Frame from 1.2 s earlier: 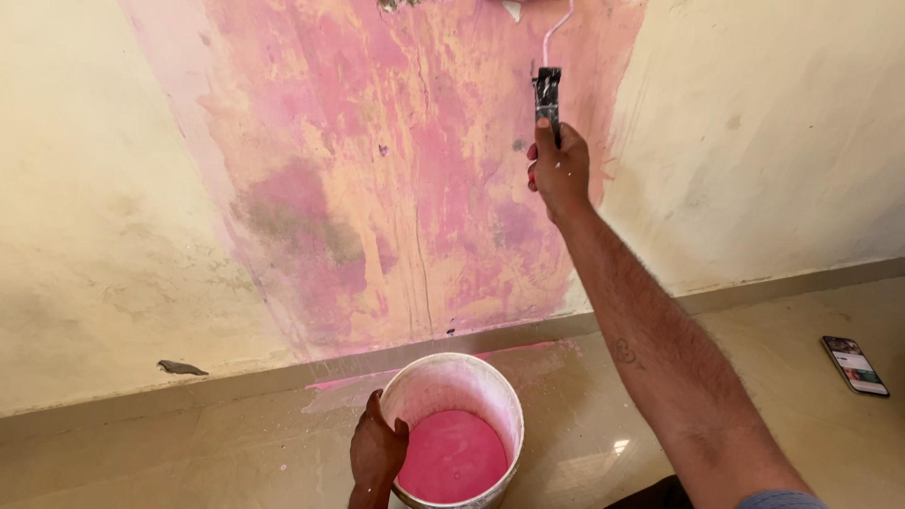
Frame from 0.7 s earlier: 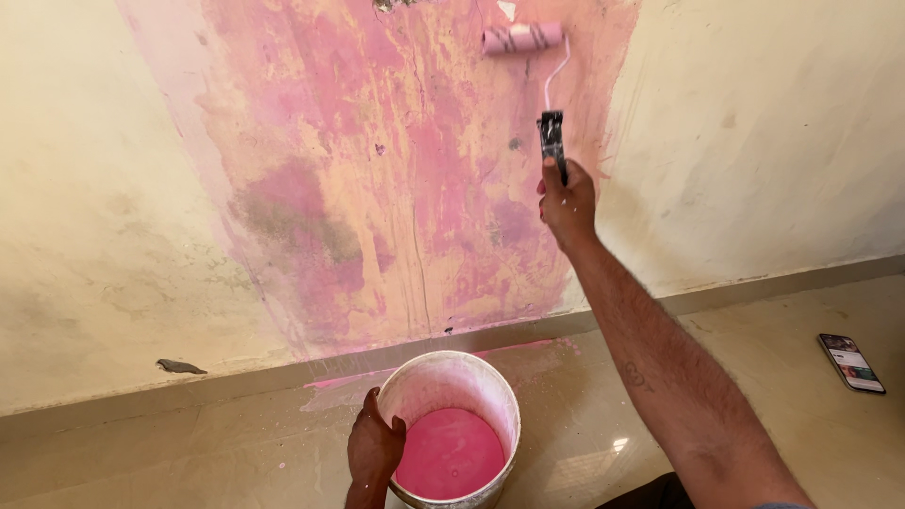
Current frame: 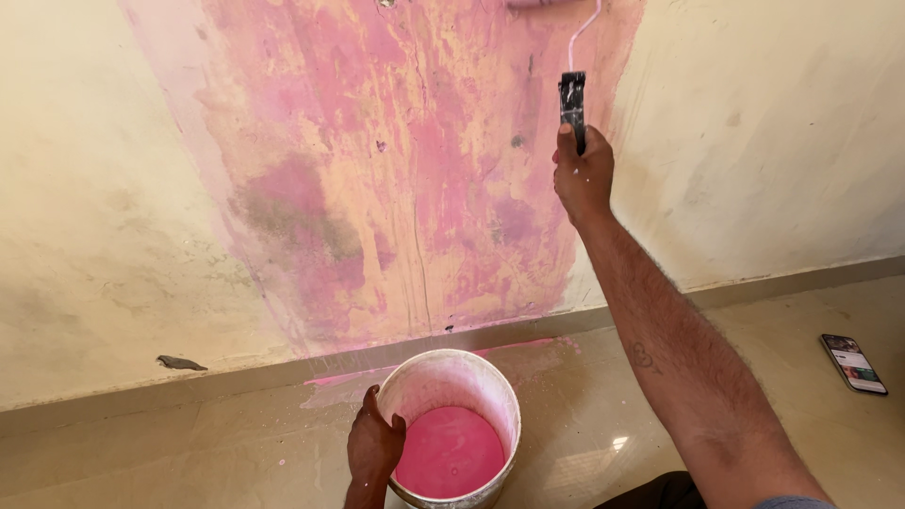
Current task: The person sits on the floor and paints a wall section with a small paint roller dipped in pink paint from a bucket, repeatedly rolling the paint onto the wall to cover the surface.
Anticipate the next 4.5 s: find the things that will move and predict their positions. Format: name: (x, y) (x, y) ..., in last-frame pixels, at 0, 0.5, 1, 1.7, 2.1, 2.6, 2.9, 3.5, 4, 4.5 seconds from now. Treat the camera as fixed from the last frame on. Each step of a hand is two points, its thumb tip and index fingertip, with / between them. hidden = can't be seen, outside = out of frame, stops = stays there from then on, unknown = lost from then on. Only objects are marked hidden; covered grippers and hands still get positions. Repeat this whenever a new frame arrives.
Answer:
small pink paint roller with black handle: (571, 79) (575, 79) (576, 58) (576, 136) (589, 104) (582, 85) (576, 82) (562, 128) (565, 87) (531, 102)
right hand: (563, 125)/(564, 151) (566, 125)/(567, 153) (569, 107)/(570, 135) (568, 177)/(569, 200) (579, 149)/(580, 175) (572, 131)/(577, 158) (563, 129)/(569, 157) (558, 170)/(557, 192) (560, 130)/(559, 155) (532, 143)/(534, 170)

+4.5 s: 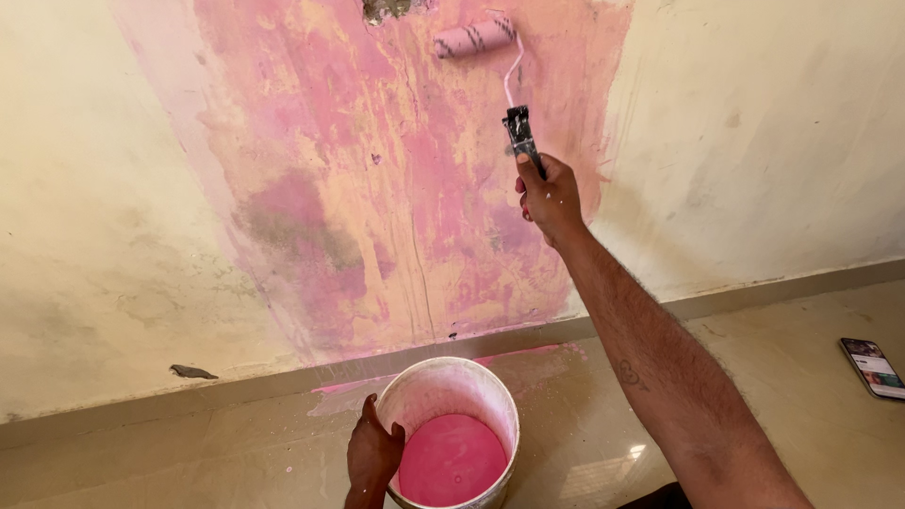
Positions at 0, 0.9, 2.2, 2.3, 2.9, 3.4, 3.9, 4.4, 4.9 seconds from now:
small pink paint roller with black handle: (516, 113) (518, 83) (550, 75) (551, 110) (544, 53) (556, 137) (548, 46) (554, 107) (571, 68)
right hand: (519, 154)/(522, 180) (522, 128)/(526, 155) (542, 123)/(548, 151) (543, 155)/(550, 180) (554, 98)/(568, 127) (558, 175)/(564, 199) (548, 92)/(561, 124) (556, 150)/(562, 177) (570, 117)/(567, 144)

